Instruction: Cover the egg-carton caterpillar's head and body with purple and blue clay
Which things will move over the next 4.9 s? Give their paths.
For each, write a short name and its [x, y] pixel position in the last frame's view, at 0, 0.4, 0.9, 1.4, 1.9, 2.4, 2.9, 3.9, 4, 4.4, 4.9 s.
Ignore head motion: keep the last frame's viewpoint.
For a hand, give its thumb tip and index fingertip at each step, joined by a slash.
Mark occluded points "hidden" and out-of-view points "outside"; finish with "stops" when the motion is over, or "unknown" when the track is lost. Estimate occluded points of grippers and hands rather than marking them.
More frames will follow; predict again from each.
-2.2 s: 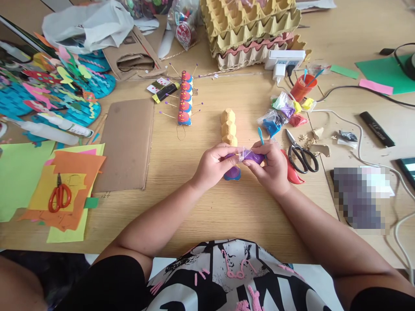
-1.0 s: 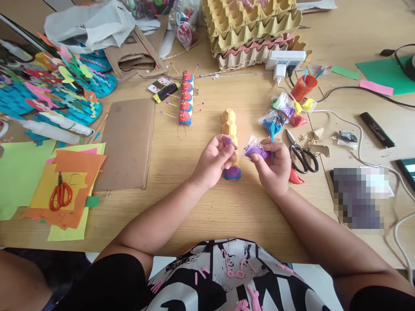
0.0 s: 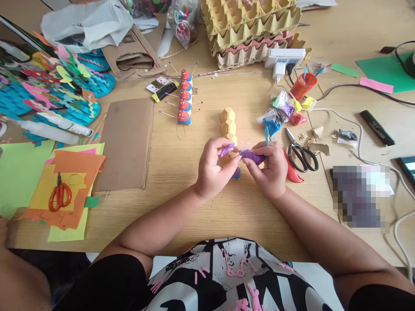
small piece of purple clay: [227, 150] [221, 147] [227, 153] [219, 141] [234, 151] [232, 149] [227, 149] [239, 146] [242, 147] [240, 146] [248, 154]
blue plastic sculpting tool: [267, 139] [263, 140] [265, 139] [271, 135] [261, 136] [257, 138] [255, 140] [267, 134] [263, 139] [266, 138] [263, 139]
left hand: [240, 158]/[232, 144] [240, 153]/[227, 141] [239, 158]/[236, 148] [238, 149]/[223, 138] [245, 156]/[234, 143] [244, 157]/[234, 141] [244, 157]/[231, 140] [221, 137]/[239, 140] [224, 139]/[242, 142] [232, 146]/[241, 145] [248, 159]/[247, 156]
right hand: [242, 159]/[252, 156] [240, 159]/[250, 157] [242, 157]/[253, 155] [249, 154]/[258, 151] [244, 158]/[249, 151] [248, 155]/[249, 159] [250, 153]/[250, 158] [241, 157]/[248, 146] [241, 156]/[245, 148] [254, 147]/[252, 149] [246, 155]/[249, 154]

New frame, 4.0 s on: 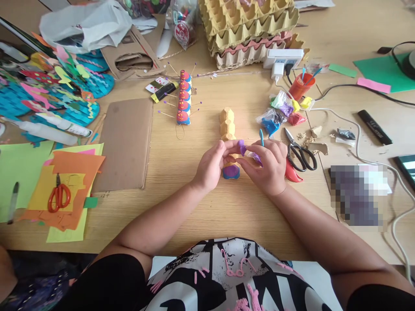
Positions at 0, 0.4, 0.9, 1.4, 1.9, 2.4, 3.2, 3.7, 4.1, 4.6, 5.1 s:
small piece of purple clay: [241, 147] [239, 146] [247, 153] [245, 156] [243, 151] [243, 156] [243, 152] [245, 158] stops
blue plastic sculpting tool: [262, 138] [264, 137] [261, 139] [255, 141] [259, 139] [252, 143] [253, 140] [250, 145] [255, 140] [250, 142] [247, 146]
left hand: [222, 139]/[241, 142] [231, 146]/[240, 144] [247, 158]/[246, 155] [244, 155]/[241, 158] [237, 148]/[241, 144] [238, 149]/[239, 156] [231, 144]/[234, 145] [245, 160]/[246, 155] [240, 151]/[237, 156] [242, 158]/[245, 151] [244, 159]/[244, 155]
right hand: [240, 156]/[244, 148] [253, 146]/[251, 149] [244, 155]/[248, 153] [242, 162]/[239, 153] [245, 154]/[242, 152] [238, 159]/[235, 151] [243, 152]/[241, 152] [248, 151]/[243, 166] [238, 157]/[237, 152] [241, 156]/[240, 159] [248, 152]/[242, 165]

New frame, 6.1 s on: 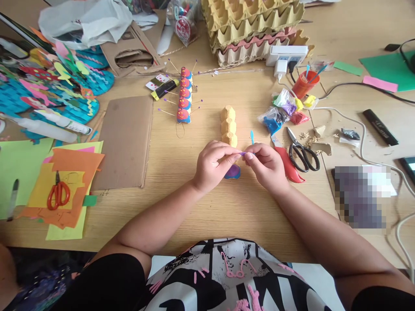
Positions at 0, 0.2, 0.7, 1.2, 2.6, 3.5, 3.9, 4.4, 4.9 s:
yellow egg-carton caterpillar: [230, 141] [230, 141] [230, 141] [230, 141] [230, 141] [230, 141] [233, 137] [226, 140] [225, 132]
small piece of purple clay: [243, 154] [242, 153] [242, 152] [239, 152] [231, 151] [233, 154] [237, 151] [228, 149] [230, 151]
blue plastic sculpting tool: [252, 139] [256, 139] [254, 138] [253, 137] [243, 143] [242, 144] [248, 139] [251, 135] [235, 144]
left hand: [240, 154]/[241, 153] [243, 157]/[244, 149] [242, 155]/[241, 151] [241, 155]/[241, 149] [229, 151]/[228, 153] [225, 145]/[224, 146] [223, 142]/[221, 143] [221, 145]/[214, 143] [224, 149]/[216, 142]
right hand: [244, 154]/[246, 159] [249, 152]/[249, 161] [244, 152]/[246, 157] [244, 151]/[246, 156] [229, 151]/[237, 153] [230, 156]/[228, 147] [233, 154]/[233, 142] [243, 147]/[237, 142] [237, 151]/[230, 151]

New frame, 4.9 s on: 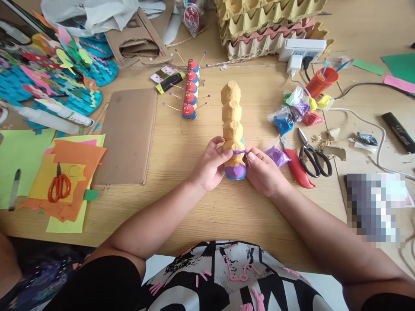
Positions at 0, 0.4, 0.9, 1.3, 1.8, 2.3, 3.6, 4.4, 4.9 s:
yellow egg-carton caterpillar: [233, 131] [236, 131] [238, 134] [239, 135] [239, 135] [238, 138] [240, 136] stops
left hand: [232, 149]/[223, 141] [236, 152]/[226, 144] [236, 153]/[226, 145] [235, 152]/[226, 149] [238, 153]/[225, 150] [236, 153]/[223, 152] [233, 152]/[226, 150] [241, 156]/[222, 147] [236, 151]/[226, 145]
right hand: [247, 152]/[238, 152] [244, 153]/[239, 155] [243, 155]/[243, 156] stops

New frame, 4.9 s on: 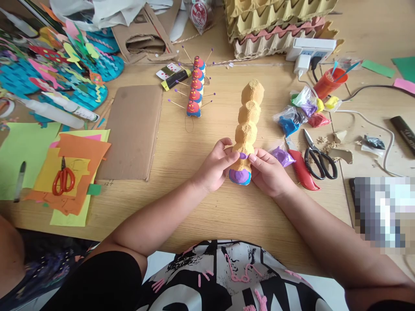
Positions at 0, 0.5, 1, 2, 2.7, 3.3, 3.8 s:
left hand: [242, 151]/[231, 145] [246, 154]/[230, 147] [249, 160]/[230, 149] [248, 158]/[231, 149] [246, 157]/[233, 144] [242, 152]/[234, 146] [246, 157]/[230, 145]

